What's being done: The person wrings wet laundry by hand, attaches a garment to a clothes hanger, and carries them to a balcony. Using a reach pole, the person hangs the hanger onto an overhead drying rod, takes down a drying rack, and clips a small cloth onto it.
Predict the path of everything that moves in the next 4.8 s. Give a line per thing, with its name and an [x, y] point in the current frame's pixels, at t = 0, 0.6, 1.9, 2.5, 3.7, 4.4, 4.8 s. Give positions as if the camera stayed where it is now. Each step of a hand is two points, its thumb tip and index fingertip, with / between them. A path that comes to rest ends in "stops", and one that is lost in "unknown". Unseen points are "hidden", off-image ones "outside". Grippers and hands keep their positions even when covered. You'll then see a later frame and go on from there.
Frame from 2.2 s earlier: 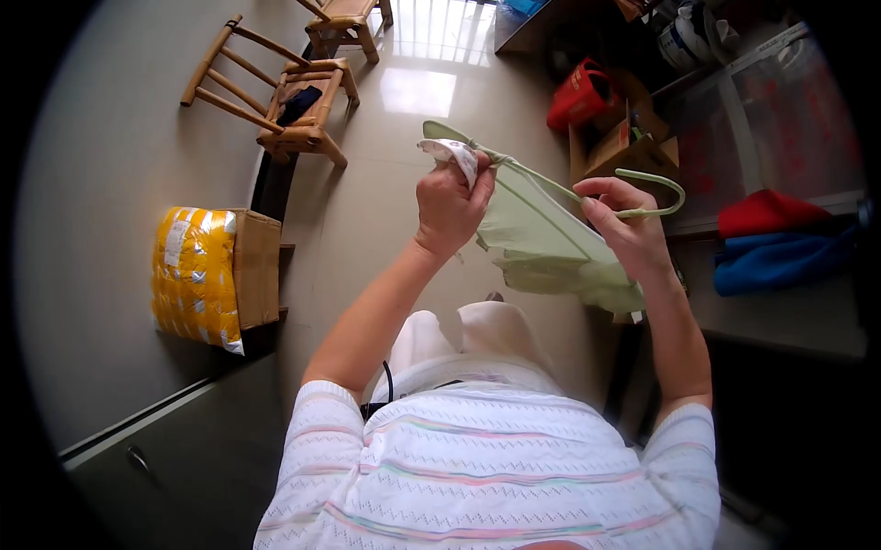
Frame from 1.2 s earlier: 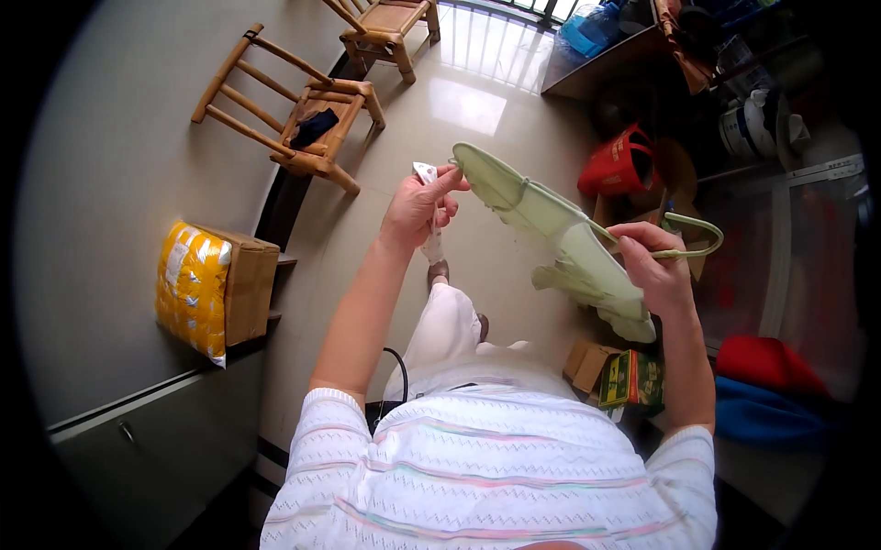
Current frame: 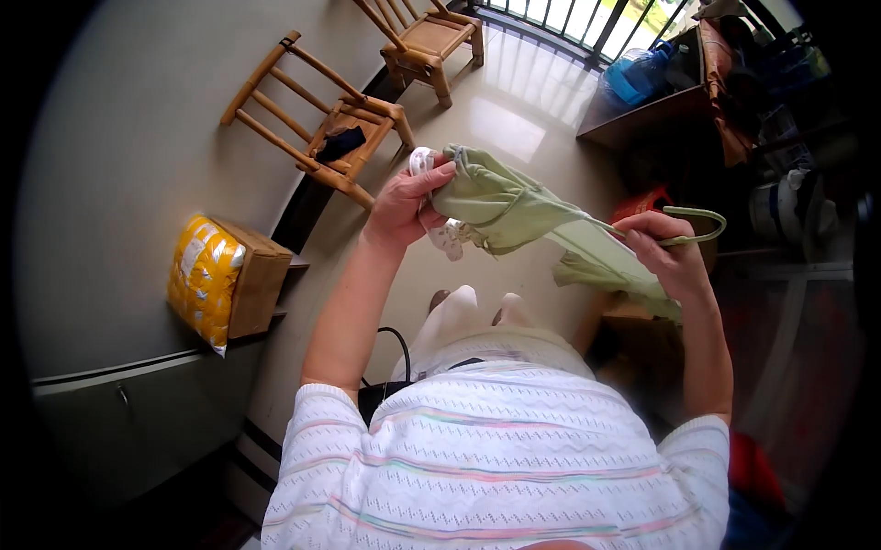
light green shirt: [537, 227] [535, 244] [540, 231] [534, 215] [574, 195] [558, 188] [552, 182]
green clothes hanger: [595, 225] [590, 222] [564, 193] [541, 180] [531, 140] [512, 139] [508, 137]
small white floral cloth: [431, 199] [402, 185] [423, 156] [434, 128] [470, 111] [462, 118] [454, 117]
left hand: [447, 166]/[460, 162] [429, 168]/[437, 159] [463, 176]/[464, 162] [472, 174]/[475, 144] [502, 123]/[489, 123] [498, 128]/[472, 145] [489, 127]/[470, 139]
right hand: [629, 234]/[619, 230] [623, 229]/[613, 225] [583, 192]/[573, 194] [545, 181]/[537, 179] [683, 209]/[674, 203] [673, 195]/[663, 190] [667, 190]/[656, 184]

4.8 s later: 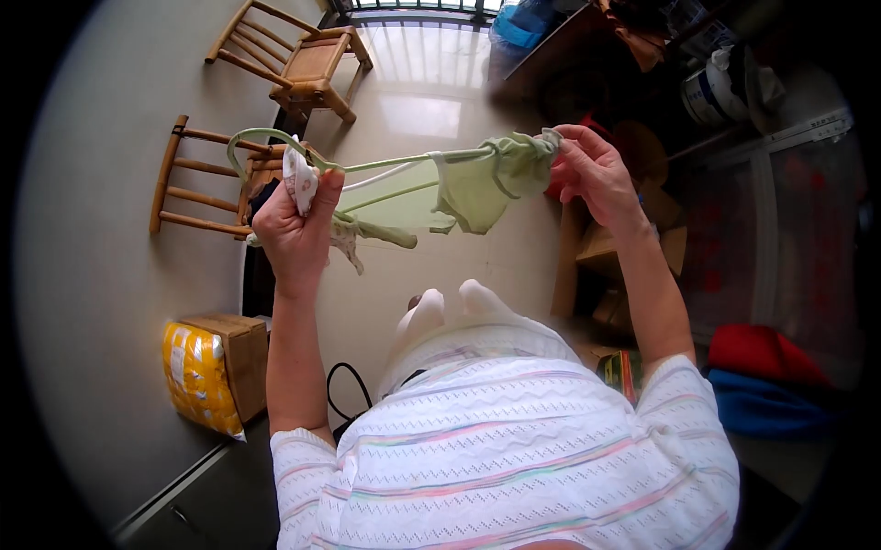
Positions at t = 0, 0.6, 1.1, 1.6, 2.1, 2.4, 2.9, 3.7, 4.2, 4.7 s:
light green shirt: [427, 192] [434, 190] [526, 145] [514, 151] [510, 65] [529, 38] [552, 42] [560, 35] [583, 8] [593, 3]
green clothes hanger: [361, 170] [412, 159] [463, 142] [465, 117] [450, 36] [470, 9] outside [526, 1] outside outside
small white floral cloth: [300, 179] [357, 167] [416, 142] [421, 112] [405, 21] outside outside outside outside outside
straw hat with dark band: [761, 82] [761, 82] [761, 82] [761, 82] [761, 82] [761, 82] [761, 82] [761, 82] [783, 78] hidden
left hand: [335, 173]/[327, 189] [396, 165]/[380, 180] [454, 146]/[431, 162] [459, 114]/[436, 125] [433, 28]/[421, 39] outside/[448, 7] outside outside outside outside
right hand: [567, 139]/[553, 136] [468, 151]/[475, 159] [474, 170]/[488, 177] [575, 124]/[574, 129] [624, 82]/[620, 87] [709, 122]/[705, 122] [731, 132]/[733, 136] [761, 116]/[760, 121] [790, 103]/[789, 96] unknown

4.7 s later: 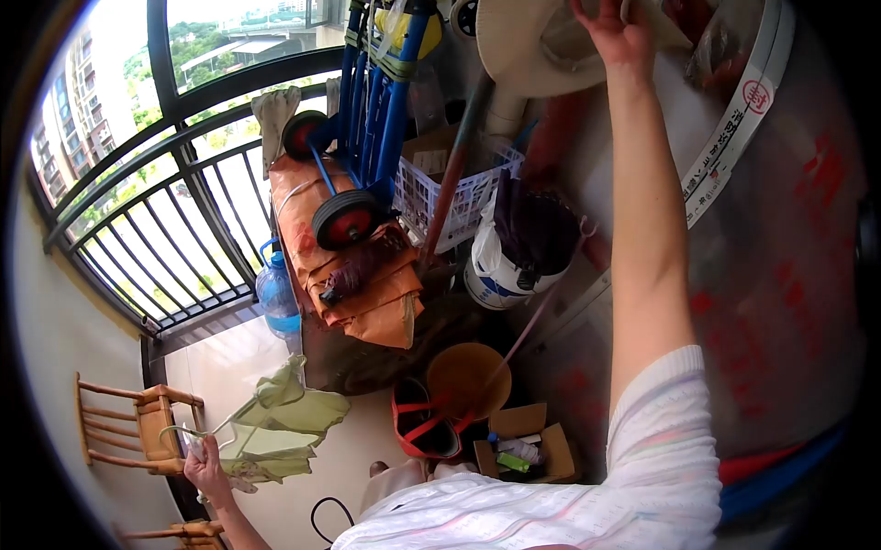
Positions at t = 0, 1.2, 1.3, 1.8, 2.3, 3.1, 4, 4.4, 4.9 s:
light green shirt: [282, 423] [262, 447] [268, 443] [283, 430] [287, 431] [271, 437] [267, 492] [307, 543] outside
green clothes hanger: [227, 423] [222, 438] [225, 433] [226, 426] [228, 438] [220, 434] [224, 451] [227, 519] outside
small white floral cloth: [195, 446] [188, 458] [192, 454] [197, 445] [197, 459] [191, 451] [226, 505] outside outside
straw hat with dark band: [564, 34] [493, 76] [487, 74] [541, 197] stops
pink reach pole: [530, 323] [530, 323] [530, 323] [530, 323] [530, 323] [539, 351] [463, 522] [364, 544] outside
left hand: [206, 437]/[212, 451] [201, 450]/[205, 461] [205, 447]/[209, 459] [209, 435]/[214, 449] [211, 454]/[217, 463] [206, 448]/[204, 453] [207, 463]/[204, 458] [221, 526]/[218, 521] outside
right hand: outside [579, 115]/[567, 120] [578, 127]/[561, 132] [542, 324]/[551, 320] [537, 302]/[543, 303] [524, 351]/[524, 353] [455, 546]/[439, 538] outside outside

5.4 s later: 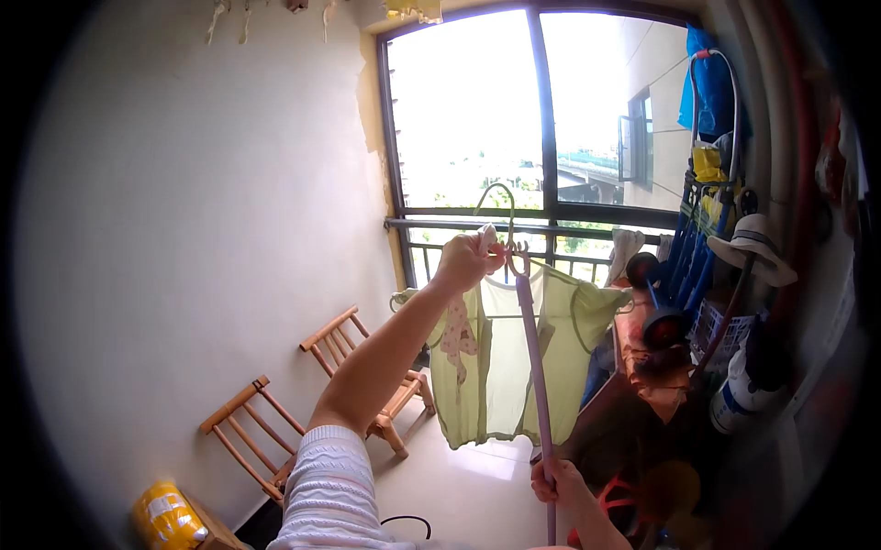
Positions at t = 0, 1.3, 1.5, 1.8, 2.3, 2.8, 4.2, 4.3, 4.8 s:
light green shirt: [502, 351] [514, 350] [505, 336] [500, 315] [355, 212] [258, 171] [345, 109] [328, 112] [297, 110]
green clothes hanger: [512, 256] [512, 230] [506, 219] [496, 193] [442, 78] [345, 10] hidden hidden hidden
small white floral cloth: [458, 330] [454, 311] [452, 309] [442, 289] [401, 370] [367, 304] [383, 279] [370, 274] [317, 297]
pink reach pole: [538, 385] [533, 380] [530, 373] [517, 342] [476, 247] [386, 200] [434, 167] [423, 167] [376, 178]
left hand: [503, 259]/[500, 252] [494, 235]/[497, 231] [488, 227]/[492, 221] [468, 202]/[472, 196] [421, 297]/[434, 293] [390, 297]/[395, 298] [400, 217]/[414, 211] [384, 218]/[399, 210] [330, 261]/[337, 257]
right hand: [554, 455]/[537, 478] [545, 446]/[532, 465] [542, 434]/[526, 455] [525, 410]/[512, 429] [471, 285]/[461, 307] [351, 187]/[363, 177] [413, 343]/[420, 354] [405, 327]/[412, 338] [367, 260]/[372, 271]

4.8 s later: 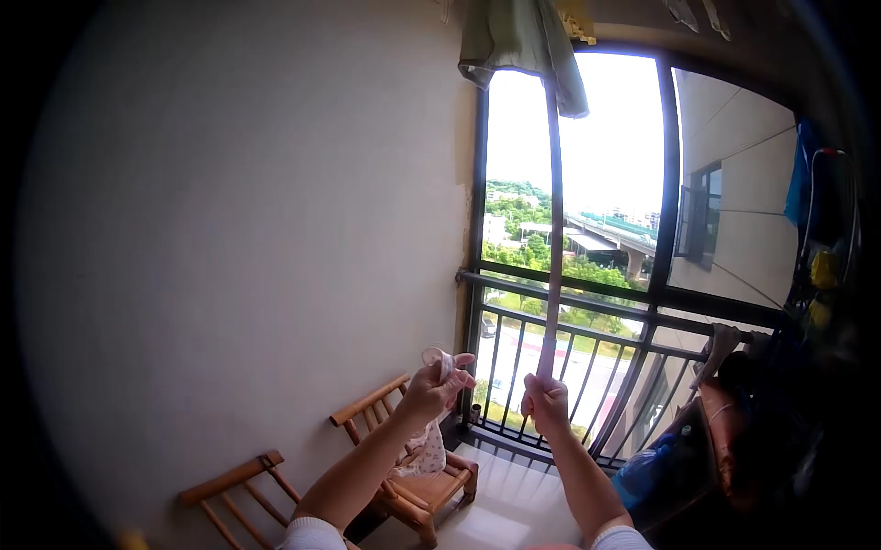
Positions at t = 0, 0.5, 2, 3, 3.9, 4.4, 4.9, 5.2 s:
small white floral cloth: [428, 433] [388, 429] [349, 480] [320, 496] [344, 475] [359, 474] [372, 475] [374, 476]
pink reach pole: [556, 234] [536, 123] [554, 81] [559, 175] [594, 64] [596, 58] [616, 56] [626, 48]
yellow garment: [577, 19] [577, 19] [577, 19] [577, 19] [577, 19] [563, 12] [590, 4] [604, 2]
left hand: [464, 373]/[470, 362] [397, 389]/[396, 380] [357, 450]/[355, 441] [328, 474]/[329, 466] [360, 477]/[359, 468] [376, 475]/[374, 467] [391, 476]/[386, 467] [393, 478]/[390, 469]
right hand: [528, 376]/[531, 395] [522, 208]/[526, 226] [554, 123]/[561, 146] [567, 298]/[564, 322] [609, 115]/[598, 129] [605, 95]/[596, 109] [628, 90]/[617, 104] [634, 78]/[625, 93]

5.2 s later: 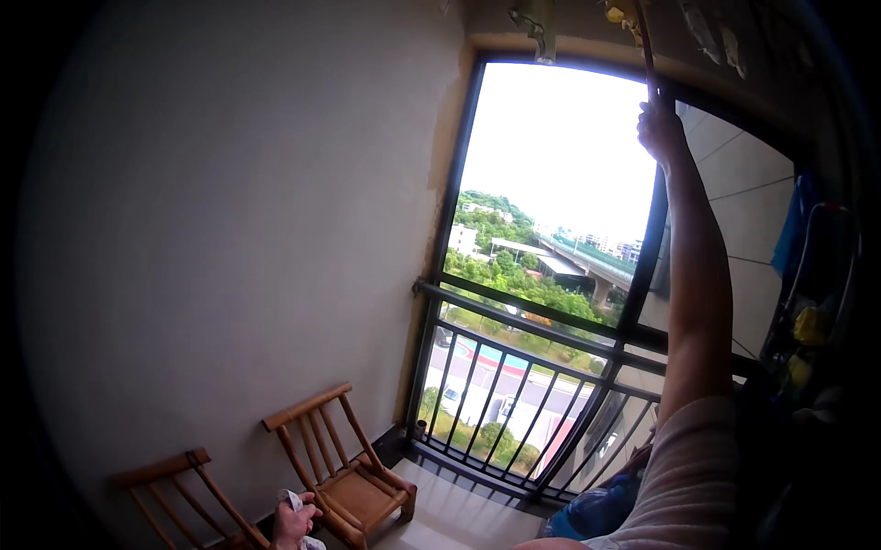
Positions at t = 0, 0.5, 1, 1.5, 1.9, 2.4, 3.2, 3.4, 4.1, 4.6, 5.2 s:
small white floral cloth: [293, 503] [292, 501] [251, 511] [226, 533] [258, 523] [217, 486] [202, 477] [207, 475] [211, 476] [206, 475] [213, 480]
pink reach pole: [648, 55] [668, 75] [587, 25] outside outside outside outside outside outside outside outside
yellow garment: [624, 16] [639, 10] outside outside outside outside outside outside outside outside hidden
left hand: [313, 508]/[311, 498] [306, 503]/[308, 497] [267, 513]/[272, 507] [238, 535]/[243, 529] [266, 525]/[274, 520] [222, 489]/[230, 488] [208, 481]/[215, 482] [212, 480]/[220, 481] [219, 481]/[224, 478] [213, 478]/[221, 479] [219, 483]/[228, 485]
right hand: [652, 89]/[639, 106] [667, 143]/[656, 162] [601, 160]/[585, 182] outside/[584, 1] outside outside outside outside outside outside outside

